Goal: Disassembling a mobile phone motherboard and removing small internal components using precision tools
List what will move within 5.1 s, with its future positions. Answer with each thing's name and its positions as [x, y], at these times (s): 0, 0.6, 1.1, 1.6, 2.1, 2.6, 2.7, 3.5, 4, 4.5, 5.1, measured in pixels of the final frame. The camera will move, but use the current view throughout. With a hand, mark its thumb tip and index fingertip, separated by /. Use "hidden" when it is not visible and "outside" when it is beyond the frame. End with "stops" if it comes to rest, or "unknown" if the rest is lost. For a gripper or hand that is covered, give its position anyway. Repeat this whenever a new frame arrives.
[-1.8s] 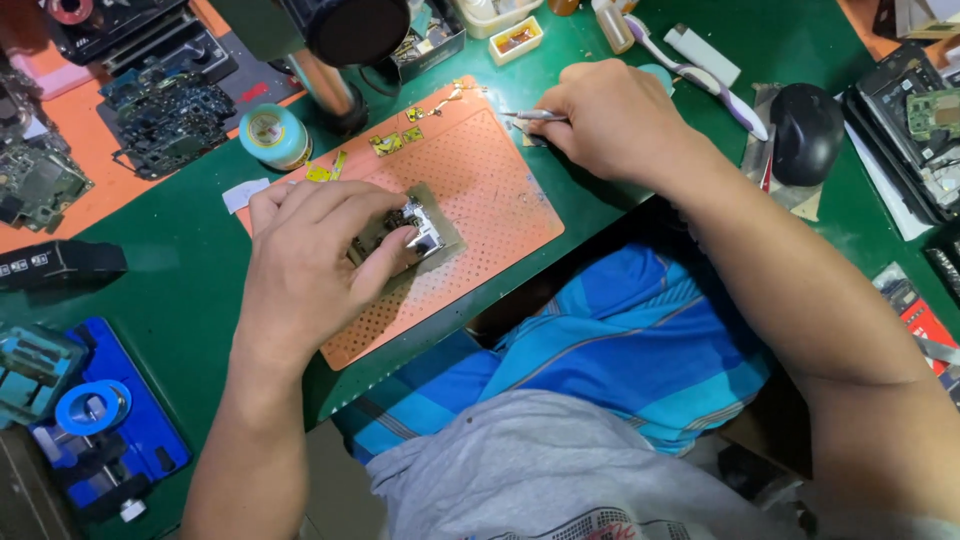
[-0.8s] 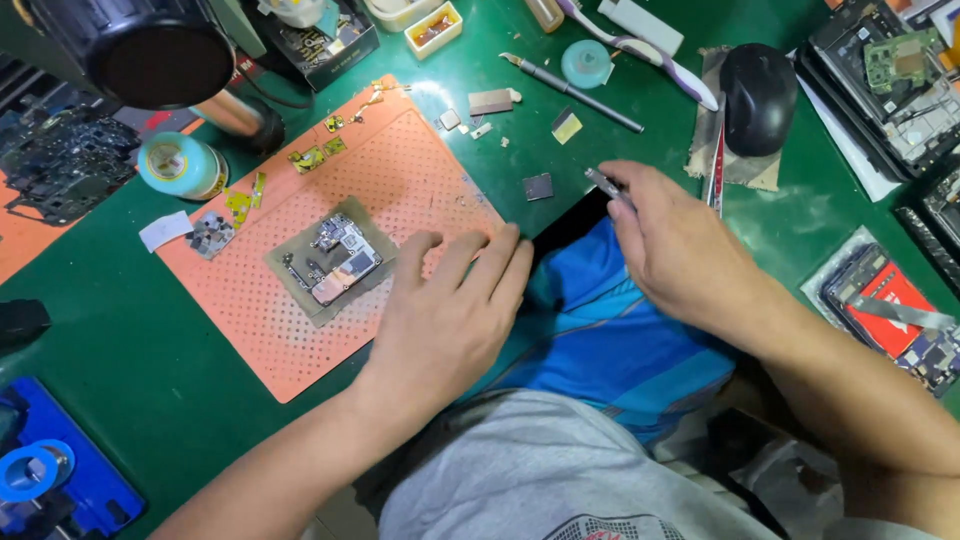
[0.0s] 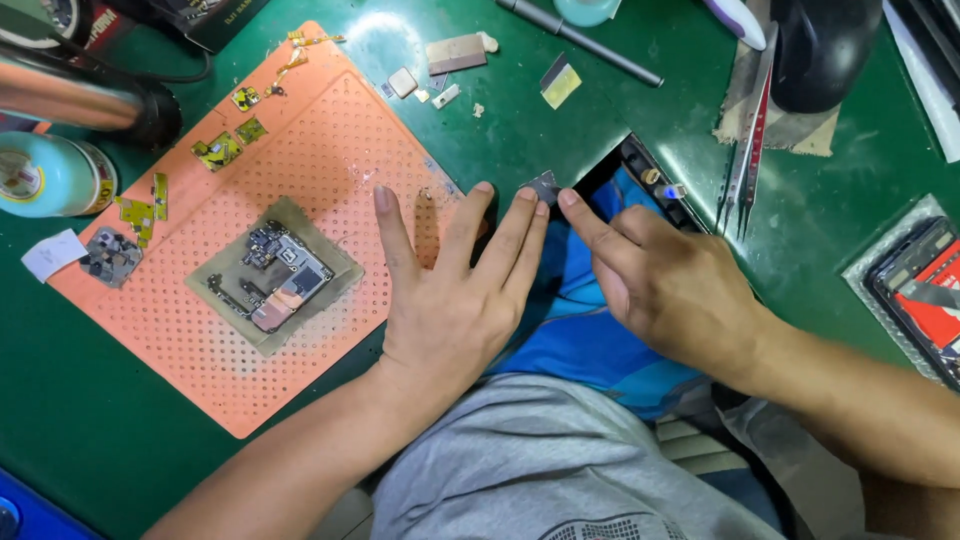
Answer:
small dark square chip: [545, 187] [546, 190] [549, 181] [545, 193] [550, 190] [542, 185] [551, 191] [538, 175] [533, 199] stops
left hand: [526, 242]/[539, 203] [533, 246]/[547, 208] [524, 238]/[544, 203] [521, 255]/[545, 203] [521, 255]/[546, 204] [514, 263]/[546, 207] [511, 261]/[543, 210] [514, 258]/[539, 209] [510, 262]/[536, 208] stops
right hand: [602, 254]/[568, 203] [602, 261]/[574, 207] [584, 258]/[562, 205] [580, 264]/[561, 198] [580, 268]/[561, 201] [582, 276]/[562, 205] [592, 271]/[578, 203] [589, 260]/[554, 203] [598, 254]/[558, 202] [608, 251]/[562, 198] [597, 250]/[560, 201]

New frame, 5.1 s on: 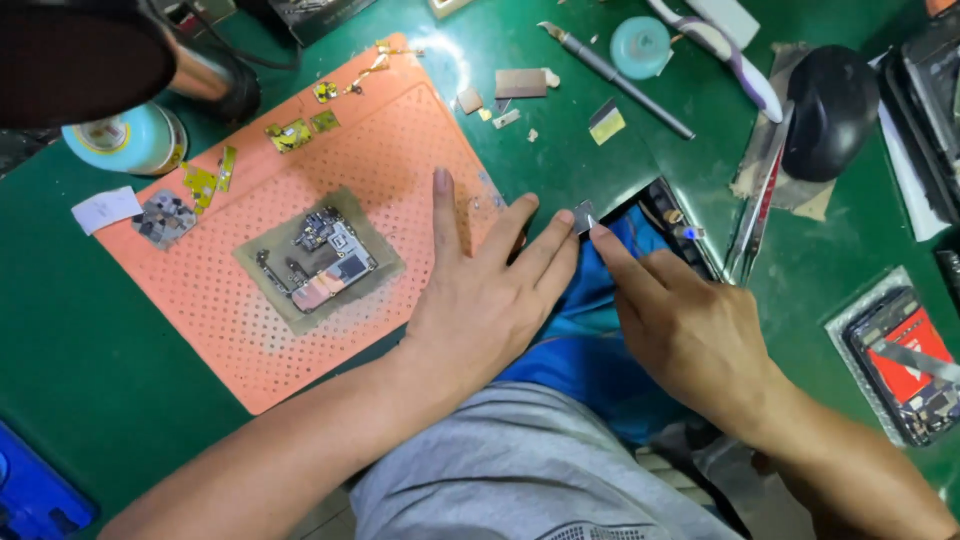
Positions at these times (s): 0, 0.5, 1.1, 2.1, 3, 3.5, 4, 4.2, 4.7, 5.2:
metal precision scraper knife: [593, 224] [601, 223] hidden hidden hidden [641, 254] hidden hidden hidden hidden
right hand: [623, 269]/[598, 220] [633, 278]/[606, 226] [617, 265]/[592, 222] [623, 276]/[600, 220] [624, 282]/[603, 221] [640, 280]/[634, 230] [605, 278]/[594, 223] [607, 275]/[588, 223] [609, 286]/[598, 226] [610, 283]/[597, 224]

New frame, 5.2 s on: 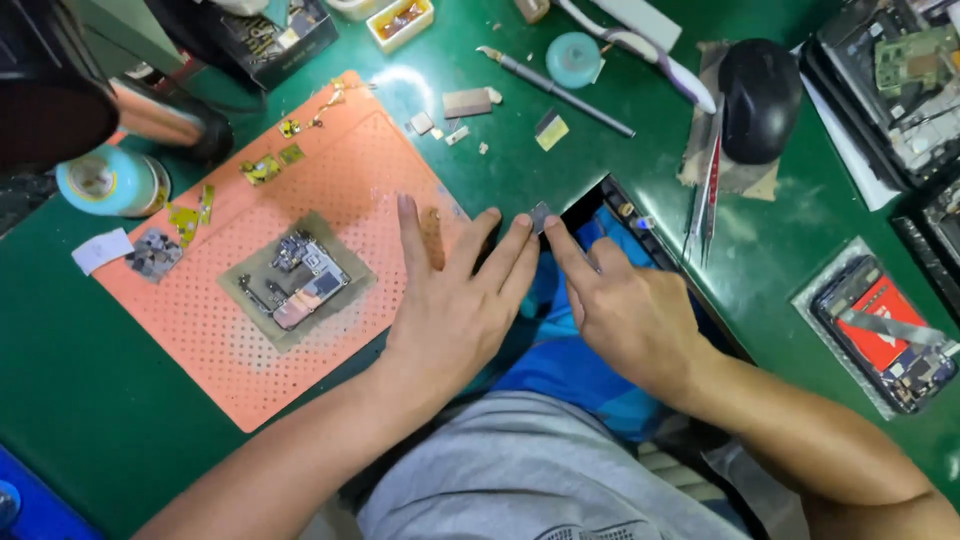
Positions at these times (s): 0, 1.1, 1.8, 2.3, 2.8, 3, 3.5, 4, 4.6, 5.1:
metal precision scraper knife: hidden hidden hidden hidden [547, 213] [541, 202] [547, 199] [625, 217] [548, 218] [540, 209]
small dark square chip: [540, 216] [539, 194] [530, 197] [537, 198] [535, 201] [531, 196] [533, 198] [536, 211] [539, 200] [530, 198]
left hand: [507, 267]/[533, 220] [507, 264]/[533, 214] [502, 263]/[531, 215] [506, 267]/[532, 217] [500, 264]/[528, 219] [503, 262]/[527, 217] [507, 261]/[529, 217] [522, 214]/[531, 212] [522, 226]/[531, 211] [514, 239]/[528, 213]
right hand: [570, 268]/[550, 213] [568, 270]/[545, 213] [571, 260]/[552, 205] [567, 266]/[544, 212] [580, 261]/[554, 219] [583, 262]/[546, 210] [587, 258]/[550, 207] [620, 210]/[599, 168] [585, 269]/[555, 223] [576, 269]/[546, 215]

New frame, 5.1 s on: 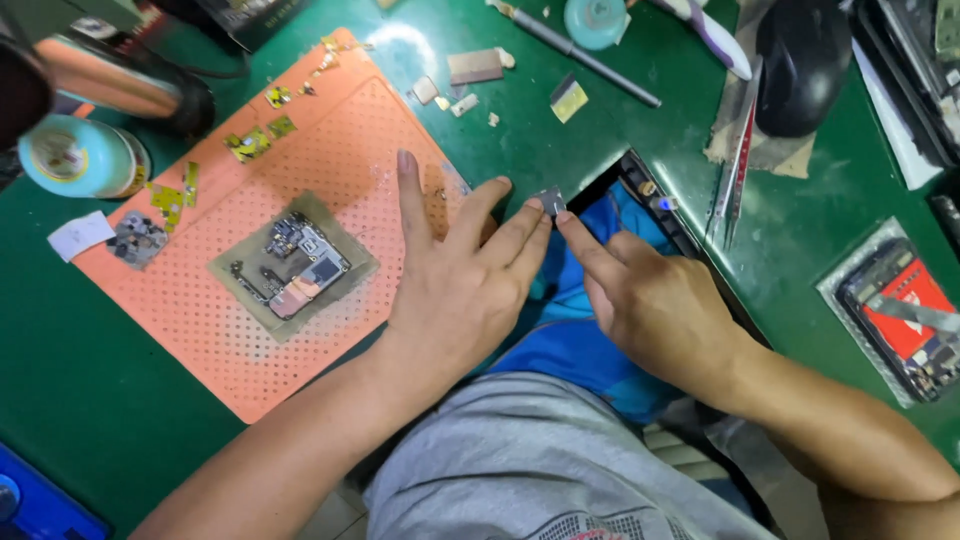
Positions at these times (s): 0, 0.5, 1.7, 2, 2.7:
metal precision scraper knife: [558, 210] [565, 211] [576, 216] [580, 219] [589, 225]
left hand: [533, 245]/[548, 217] [530, 249]/[549, 221] [523, 267]/[554, 215] [530, 271]/[556, 213] [529, 293]/[566, 223]
right hand: [595, 274]/[565, 217] [595, 272]/[568, 213] [611, 271]/[588, 216] [585, 266]/[568, 207] [638, 284]/[606, 217]

